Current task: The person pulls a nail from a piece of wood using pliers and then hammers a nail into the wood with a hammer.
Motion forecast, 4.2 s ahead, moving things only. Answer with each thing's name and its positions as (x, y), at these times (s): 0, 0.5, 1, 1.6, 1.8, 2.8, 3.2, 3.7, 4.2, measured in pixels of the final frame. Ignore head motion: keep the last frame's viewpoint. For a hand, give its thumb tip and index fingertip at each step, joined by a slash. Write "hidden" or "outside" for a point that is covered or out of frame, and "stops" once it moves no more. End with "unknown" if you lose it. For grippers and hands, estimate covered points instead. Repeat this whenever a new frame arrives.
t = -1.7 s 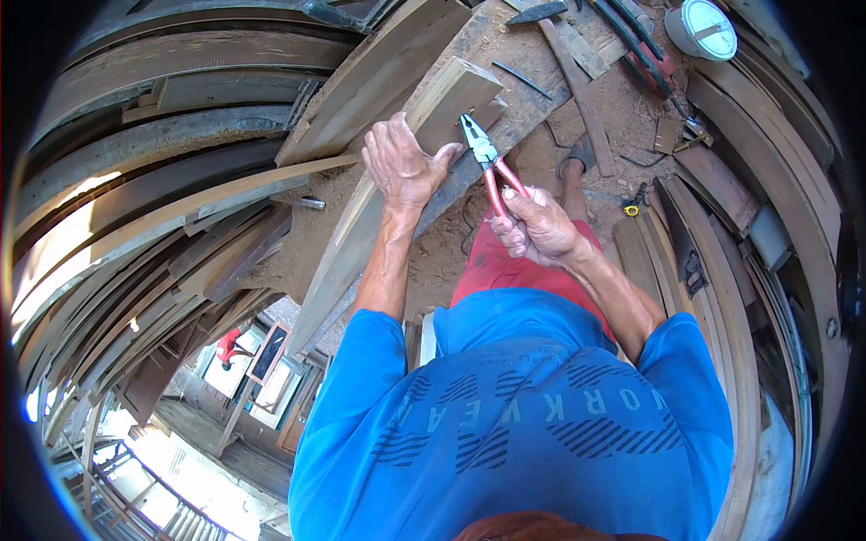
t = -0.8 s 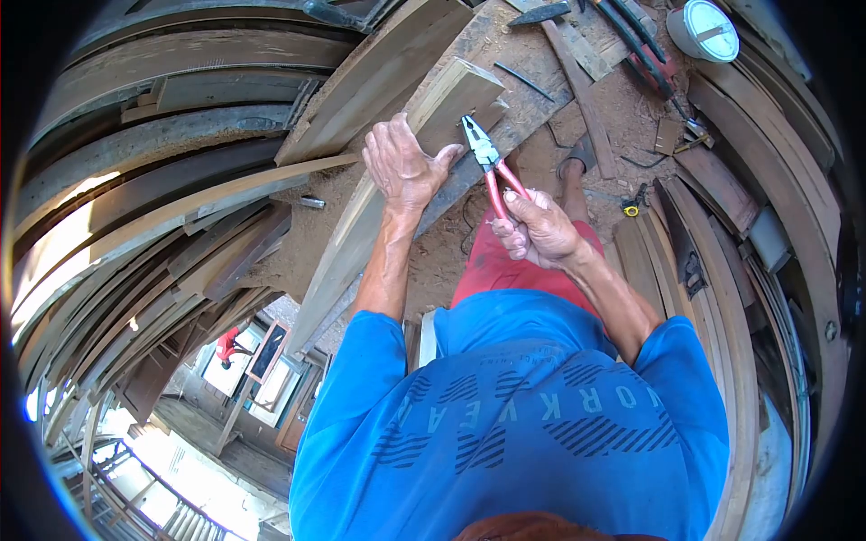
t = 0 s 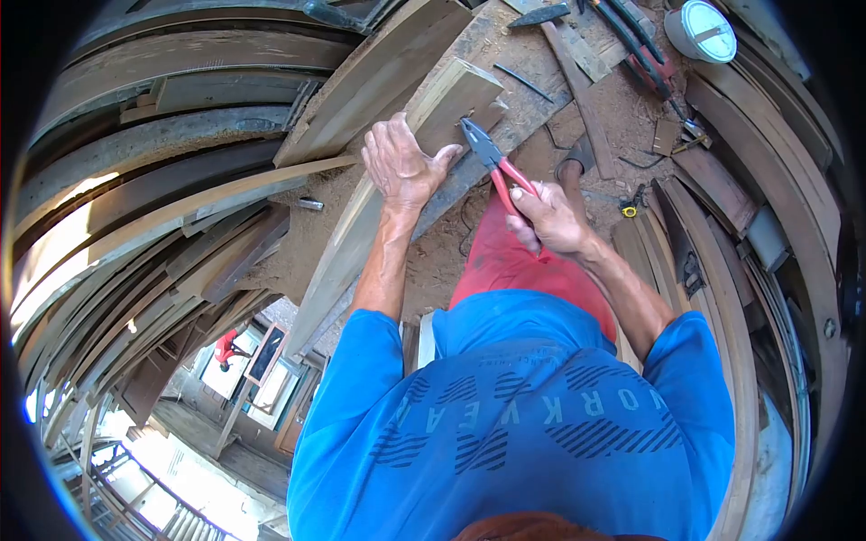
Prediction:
red-handled pliers: (495, 164) (517, 170) (489, 162) (491, 165) (493, 165) (497, 169) (517, 174) (484, 159) (488, 160)
right hand: (513, 194)/(516, 216) (524, 214)/(520, 223) (507, 198)/(498, 208) (504, 185)/(511, 208) (502, 188)/(509, 206) (510, 199)/(513, 218) (526, 212)/(517, 219) (503, 196)/(492, 203) (502, 179)/(501, 202)

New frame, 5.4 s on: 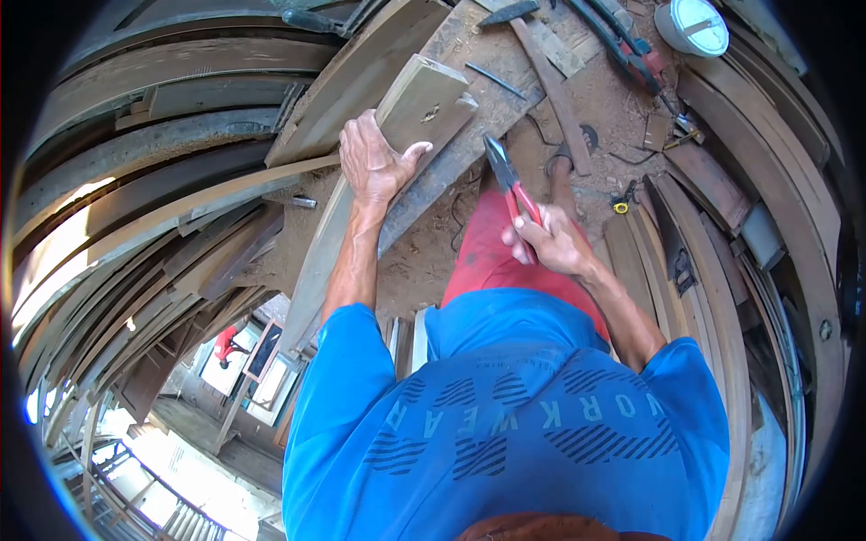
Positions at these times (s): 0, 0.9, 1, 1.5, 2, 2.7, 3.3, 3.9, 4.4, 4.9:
red-handled pliers: (510, 185) (456, 159) (460, 160) (468, 165) (466, 165) (477, 167) (478, 166) (497, 209) (503, 179) (454, 160)
right hand: (515, 218)/(515, 235) (473, 183)/(465, 190) (477, 175)/(467, 184) (478, 189)/(478, 213) (475, 189)/(475, 213) (486, 191)/(493, 213) (488, 179)/(481, 206) (503, 230)/(517, 247) (515, 212)/(514, 201) (474, 193)/(462, 181)

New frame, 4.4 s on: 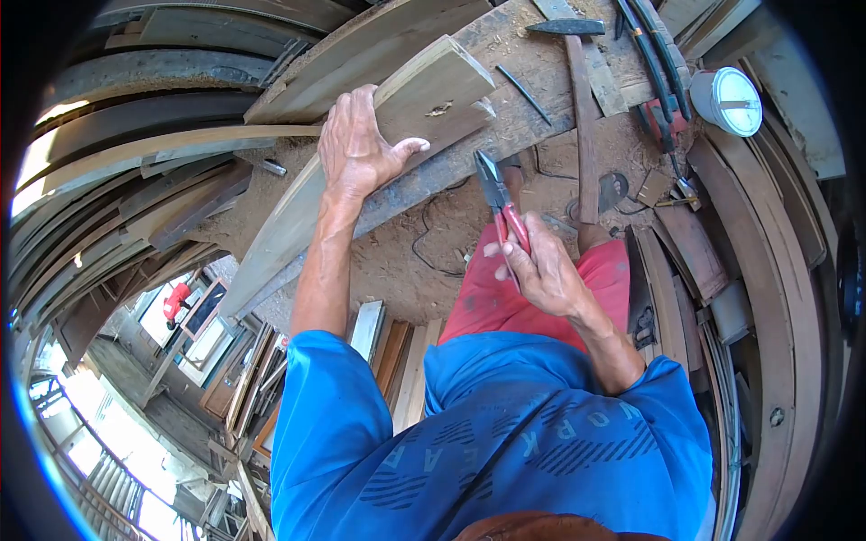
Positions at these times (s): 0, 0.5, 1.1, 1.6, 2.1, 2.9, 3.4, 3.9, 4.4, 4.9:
red-handled pliers: (502, 207) (454, 172) (462, 174) (465, 175) (476, 203) (461, 173) (463, 176) (465, 175) stops
right hand: (506, 247)/(506, 234) (469, 218)/(457, 199) (471, 202)/(452, 222) (472, 206)/(460, 231) (482, 238)/(471, 263) (475, 223)/(464, 205) (479, 205)/(470, 230) (484, 203)/(471, 223) (481, 209)/(482, 231) (481, 209)/(483, 231)

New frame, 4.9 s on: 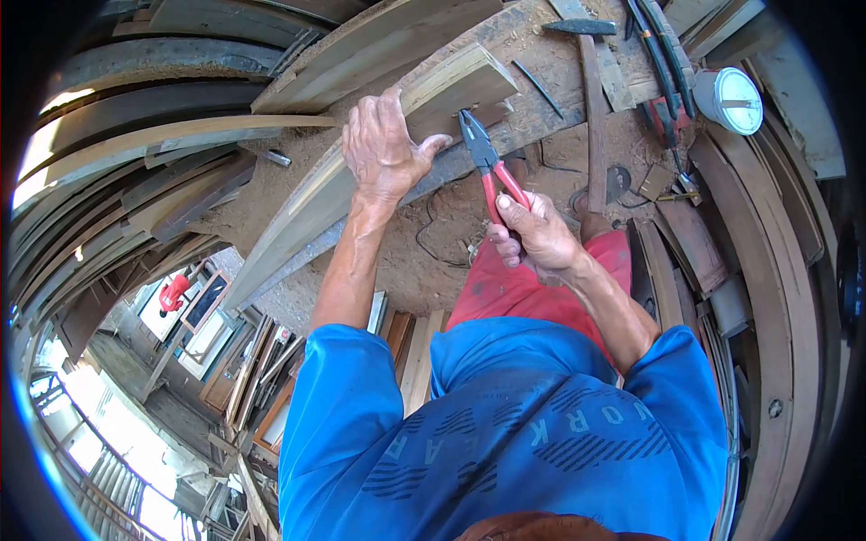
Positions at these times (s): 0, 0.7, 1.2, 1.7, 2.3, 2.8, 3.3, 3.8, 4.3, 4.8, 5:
red-handled pliers: (489, 165) (488, 166) (490, 166) (489, 166) (527, 196) (489, 166) (486, 159) (482, 162) (584, 127) (565, 108) (580, 125)
long light wooden plank: (334, 179) (338, 179) (336, 182) (336, 182) (334, 179) (335, 177) (336, 176) (334, 177) (343, 185) (378, 204) (387, 204)
left hand: (440, 141)/(398, 89) (442, 144)/(398, 93) (443, 145)/(397, 93) (443, 145)/(398, 94) (441, 135)/(395, 79) (440, 138)/(395, 83) (438, 139)/(394, 84) (440, 141)/(397, 85) (441, 143)/(402, 99) (447, 199)/(456, 144) (459, 203)/(470, 155)
right hand: (499, 195)/(500, 217) (501, 192)/(501, 216) (506, 194)/(504, 216) (506, 195)/(501, 217) (531, 228)/(532, 250) (501, 203)/(487, 216) (504, 190)/(485, 198) (489, 193)/(488, 216) (567, 161)/(549, 169) (540, 136)/(544, 160) (551, 156)/(563, 180)

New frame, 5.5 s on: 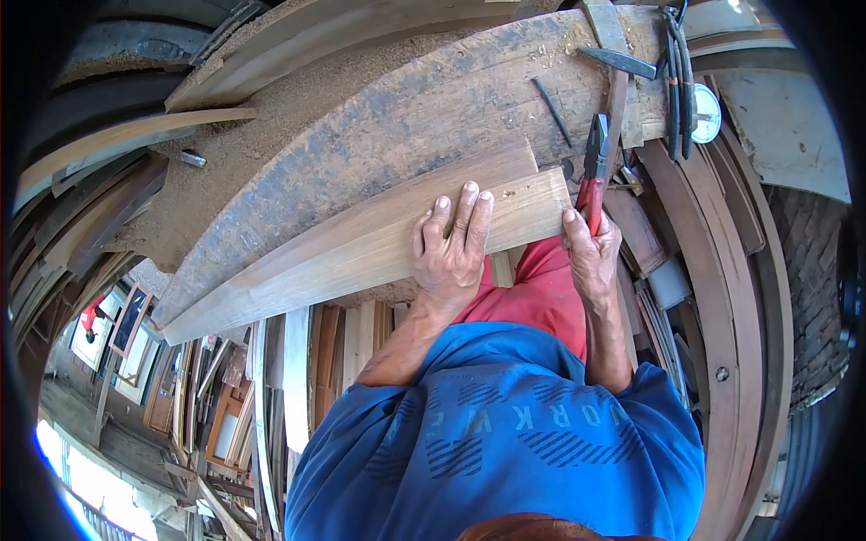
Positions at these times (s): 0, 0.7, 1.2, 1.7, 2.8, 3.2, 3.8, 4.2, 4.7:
red-handled pliers: (594, 176) (614, 199) (523, 214) (507, 205) (503, 203) (506, 209) (524, 212) (507, 204) (498, 196)
long light wooden plank: (379, 243) (325, 235) (301, 233) (297, 222) (317, 222) (321, 224) (313, 217) (299, 211) (298, 210)
left hand: (466, 227)/(484, 196) (442, 184)/(426, 150) (451, 151)/(396, 102) (448, 144)/(390, 102) (453, 153)/(404, 109) (457, 159)/(407, 117) (453, 146)/(397, 98) (446, 134)/(390, 82) (445, 137)/(394, 86)
right hand: (566, 211)/(577, 235) (584, 246)/(574, 234) (534, 281)/(515, 253) (531, 264)/(505, 245) (509, 237)/(486, 258) (509, 241)/(498, 265) (530, 260)/(519, 235) (524, 269)/(497, 233) (513, 246)/(498, 234)

